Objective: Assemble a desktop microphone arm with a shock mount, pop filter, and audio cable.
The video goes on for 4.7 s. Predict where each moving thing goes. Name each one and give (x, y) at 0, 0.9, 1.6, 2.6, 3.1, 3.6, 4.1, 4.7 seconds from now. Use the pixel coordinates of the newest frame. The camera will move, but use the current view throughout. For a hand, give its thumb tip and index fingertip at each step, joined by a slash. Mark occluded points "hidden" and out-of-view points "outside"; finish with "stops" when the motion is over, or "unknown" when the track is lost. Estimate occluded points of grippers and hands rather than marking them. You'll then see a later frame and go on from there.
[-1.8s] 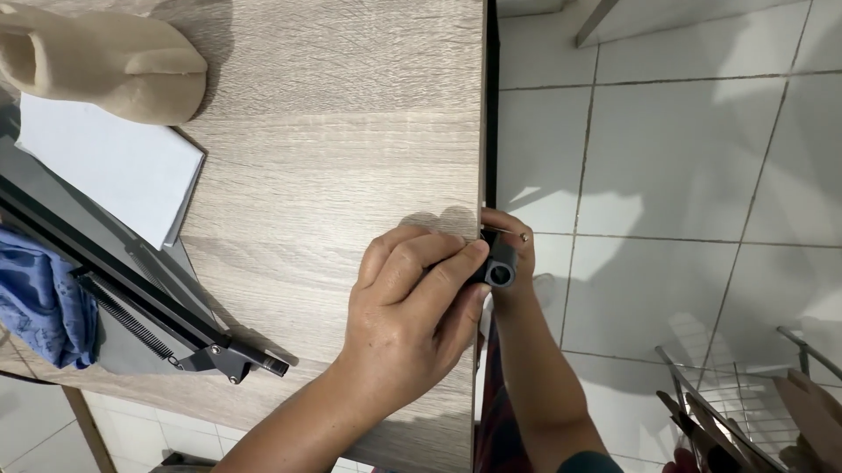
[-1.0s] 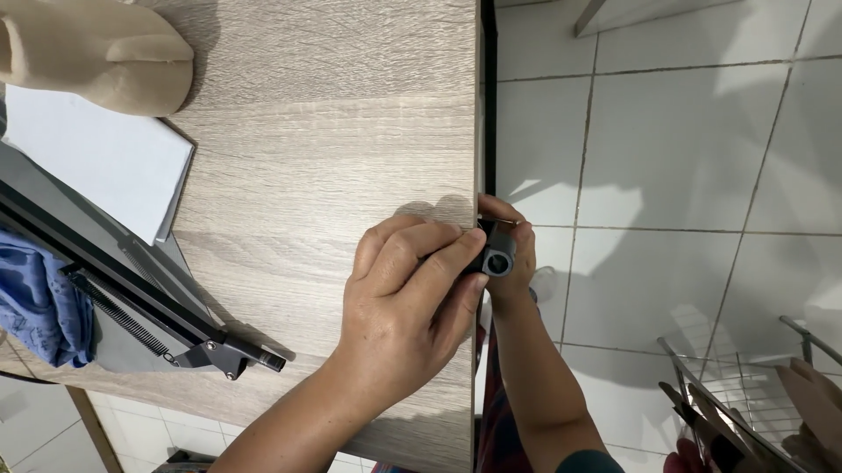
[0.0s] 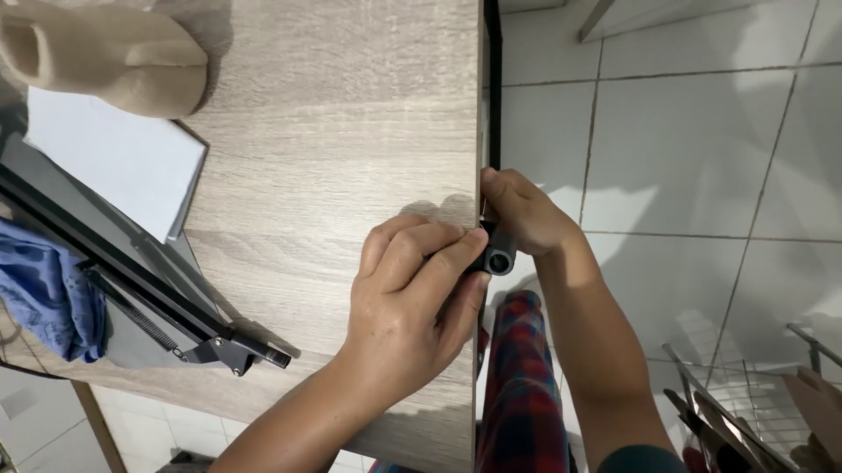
black desk clamp: (495, 252) (481, 254) (404, 293) (278, 378) (136, 373) stops
black boom arm with microphone: (99, 256) (99, 256) (99, 256) (99, 256) (99, 256) (99, 256) outside (15, 169)
left hand: (481, 272)/(483, 235) (476, 271)/(475, 236) (432, 300)/(425, 237) (395, 306)/(387, 255) (339, 275)/(338, 234) (78, 364)/(77, 341) outside outside
right hand: (490, 169)/(452, 202) (487, 180)/(451, 198) (525, 285)/(509, 227) (496, 341)/(513, 263) (393, 316)/(425, 258) (80, 387)/(68, 319) (29, 310)/outside (56, 309)/(68, 294)

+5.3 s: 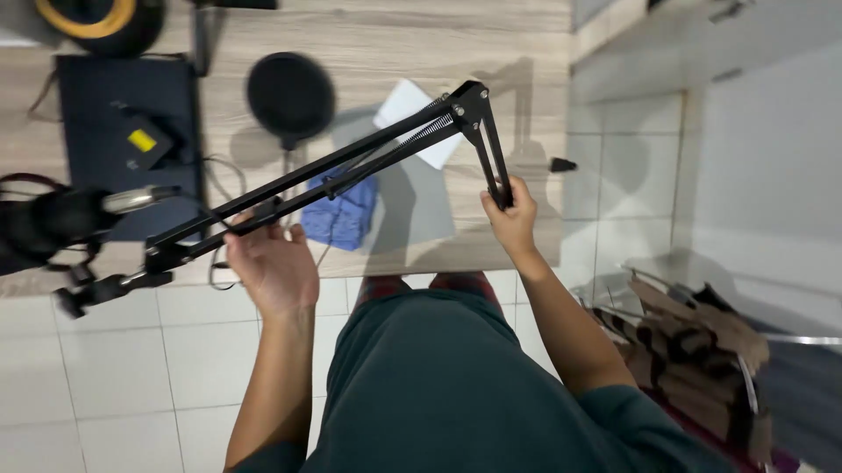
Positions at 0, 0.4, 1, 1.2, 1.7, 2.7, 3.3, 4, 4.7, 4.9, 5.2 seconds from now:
black boom arm with microphone: (342, 168) (468, 168) (582, 104) (581, 102) (600, 116) (597, 145) (624, 126) (624, 142) (625, 177) (633, 176) (626, 174)
black audio cable with silver plug: (217, 221) (364, 202) (507, 116) (507, 101) (519, 99) (540, 127) (588, 111) (592, 152) (619, 213) (636, 219) (630, 211)
left hand: (227, 240)/(247, 218) (447, 200)/(444, 178) (673, 95)/(668, 93) (721, 76)/(708, 76) (796, 78)/(785, 59) (801, 93)/(765, 78) (738, 95)/(709, 80) (720, 149)/(686, 125) (715, 202)/(694, 196) (731, 205)/(704, 196) (750, 203)/(715, 178)
right hand: (484, 192)/(497, 182) (580, 177)/(596, 172) (647, 185)/(651, 162) (616, 185)/(629, 169) (610, 182)/(619, 168) (619, 163)/(619, 158) (652, 145)/(673, 124) (662, 128)/(698, 107) (656, 126)/(677, 104) (659, 123)/(673, 99) (644, 140)/(645, 128)

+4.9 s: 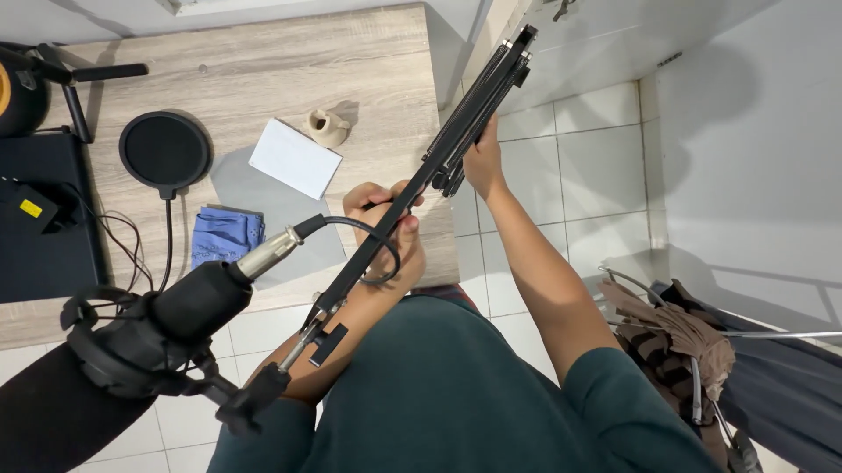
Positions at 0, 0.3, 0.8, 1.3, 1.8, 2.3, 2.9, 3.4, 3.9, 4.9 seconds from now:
black boom arm with microphone: (414, 188) (413, 187) (368, 150) (365, 149) (368, 156) (348, 144) (348, 144) (348, 144) (330, 113) (369, 154)
black audio cable with silver plug: (379, 236) (382, 228) (315, 176) (306, 172) (307, 181) (304, 206) (304, 206) (304, 206) (304, 206) (347, 232)
left hand: (418, 217)/(411, 209) (420, 214)/(419, 189) (363, 166)/(362, 135) (348, 168)/(343, 124) (359, 195)/(318, 144) (283, 243)/(271, 226) outside (1, 229)/(26, 198) outside/(44, 152) (107, 364)/(144, 306)
right hand: (464, 128)/(475, 102) (463, 145)/(467, 133) (468, 163)/(468, 164) (457, 173)/(463, 173) (470, 181)/(480, 155) (432, 201)/(438, 191) (317, 244)/(315, 226) (358, 235)/(388, 208) (422, 197)/(459, 174) (438, 130)/(451, 113)

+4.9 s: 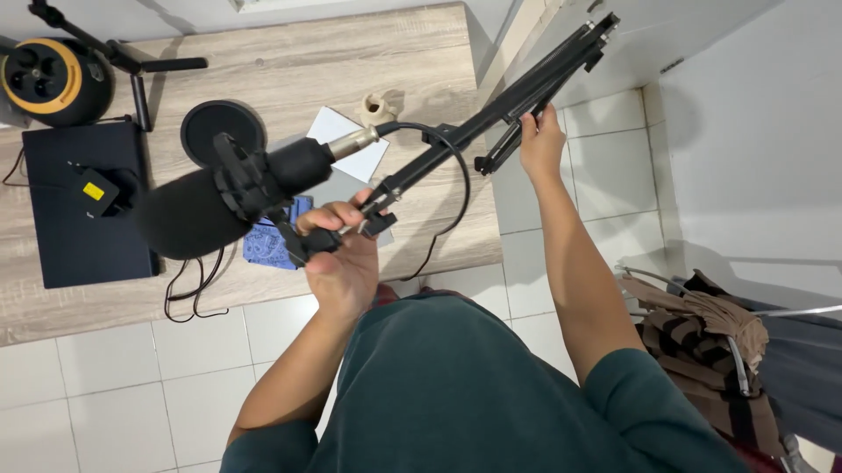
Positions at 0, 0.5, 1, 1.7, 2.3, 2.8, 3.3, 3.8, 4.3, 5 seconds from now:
black boom arm with microphone: (447, 146) (454, 145) (431, 137) (426, 111) (431, 124) (425, 135) (425, 145) (422, 157) (434, 164) (428, 166)
black audio cable with silver plug: (467, 191) (475, 194) (549, 83) (543, 94) (467, 80) (431, 241) (399, 254) (386, 268) (390, 273) (317, 312)
left hand: (313, 268)/(333, 225) (331, 253)/(340, 213) (319, 232)/(317, 191) (227, 191)/(290, 167) (247, 124)/(231, 90) (264, 144)/(290, 94) (272, 236)/(283, 220) (266, 260)/(270, 243) (283, 288)/(290, 269) (255, 275)/(263, 261)
right hand: (527, 114)/(538, 99) (447, 253)/(439, 219) (572, 108)/(564, 90) (550, 115)/(537, 113) (411, 169)/(407, 125) (365, 171)/(364, 132) (340, 183)/(339, 153) (332, 215)/(318, 178) (317, 292)/(341, 269) (273, 284)/(276, 293)

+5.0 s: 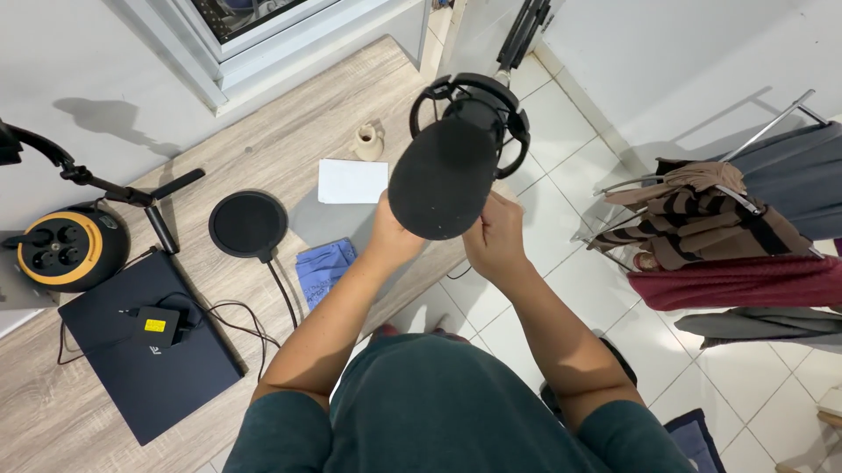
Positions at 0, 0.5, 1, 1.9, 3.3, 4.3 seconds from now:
black boom arm with microphone: (480, 108) (486, 84) (486, 94) (484, 95) (481, 76) (474, 77)
black audio cable with silver plug: (460, 273) (514, 187) (511, 144) (514, 126) (503, 119) (508, 138)
left hand: (440, 211)/(444, 191) (466, 190)/(461, 163) (422, 158)/(414, 142) (465, 188)/(455, 180) (481, 177)/(469, 158) (482, 190)/(479, 170)
right hand: (466, 201)/(467, 213) (549, 104)/(536, 104) (506, 32)/outside (480, 20)/(473, 14) (486, 62)/(490, 25) (483, 61)/(479, 16)

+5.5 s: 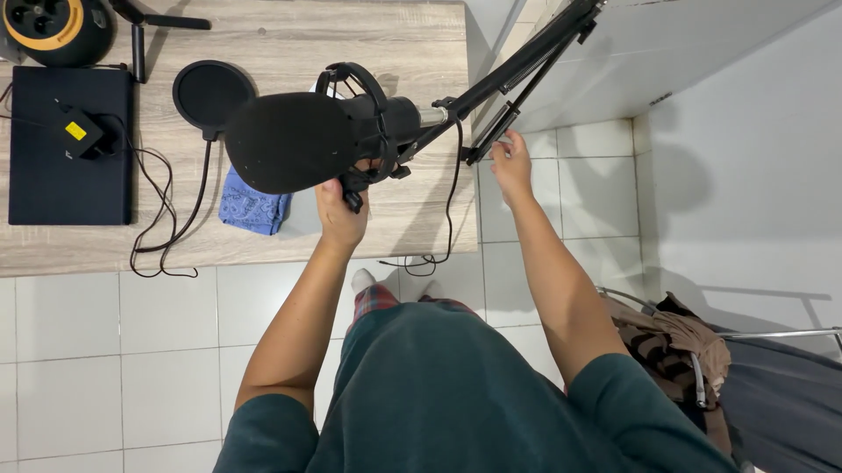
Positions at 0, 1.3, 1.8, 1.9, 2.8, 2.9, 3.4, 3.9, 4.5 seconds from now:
black boom arm with microphone: (441, 122) (429, 142) (416, 134) (411, 135) (365, 142) (359, 147) (374, 154) (402, 156) (405, 153)
black audio cable with silver plug: (451, 197) (435, 199) (421, 151) (418, 152) (384, 167) (376, 187) (393, 175) hidden hidden
left hand: (329, 177)/(355, 155) (330, 178)/(344, 165) (359, 219)/(369, 205) (361, 226)/(369, 202) (303, 202)/(326, 197) (302, 206)/(318, 206) (317, 224)/(330, 200) (341, 236)/(354, 206) (350, 237)/(357, 207)
right hand: (494, 144)/(502, 129) (461, 177)/(465, 171) (341, 214)/(346, 213) (340, 214)/(336, 216) (315, 216)/(315, 217) (305, 215)/(313, 209) (315, 228)/(333, 199) (347, 241)/(340, 241) (355, 233)/(333, 255)

